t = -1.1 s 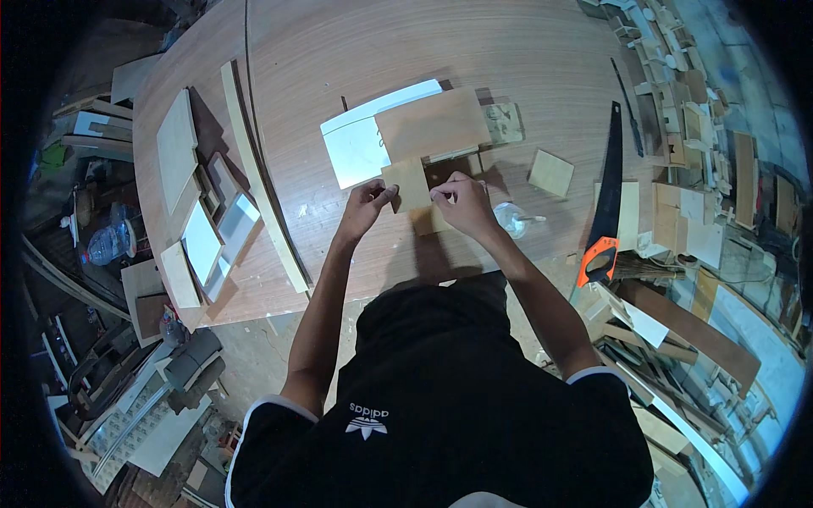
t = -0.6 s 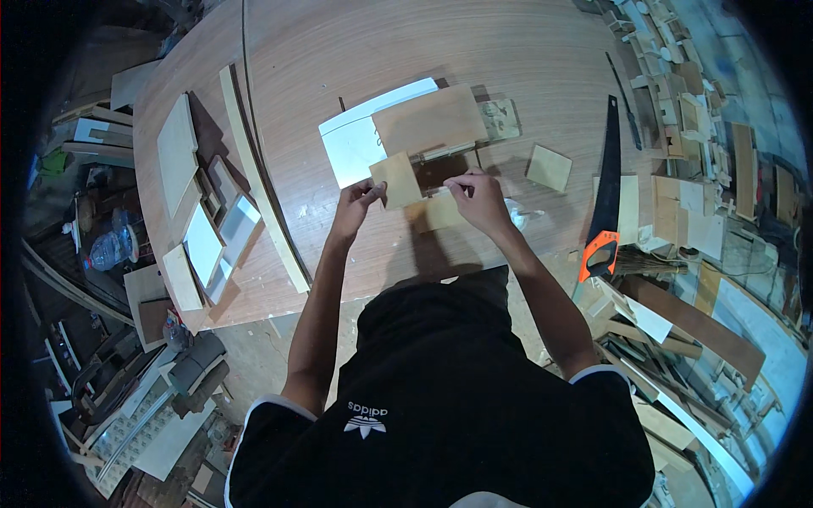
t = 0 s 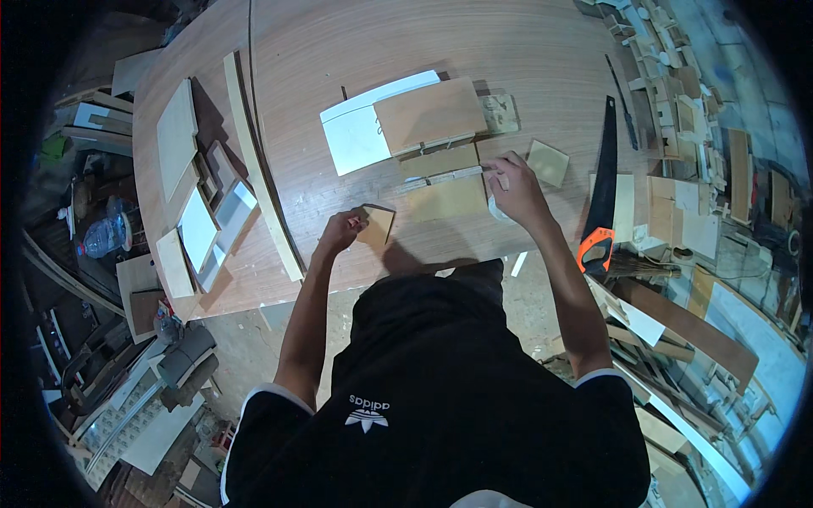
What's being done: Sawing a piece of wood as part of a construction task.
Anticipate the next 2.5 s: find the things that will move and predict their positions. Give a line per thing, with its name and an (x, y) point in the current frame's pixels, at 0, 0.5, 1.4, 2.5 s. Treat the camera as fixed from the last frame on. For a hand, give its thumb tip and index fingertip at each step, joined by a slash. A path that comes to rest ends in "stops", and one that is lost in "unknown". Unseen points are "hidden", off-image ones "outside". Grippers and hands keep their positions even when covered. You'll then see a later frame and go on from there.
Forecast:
left hand: (364, 226)/(359, 224) (413, 200)/(412, 175) (414, 197)/(417, 181) (395, 132)/(377, 126)
right hand: (490, 176)/(485, 163) (447, 187)/(439, 173) (449, 187)/(440, 180) (480, 119)/(487, 112)

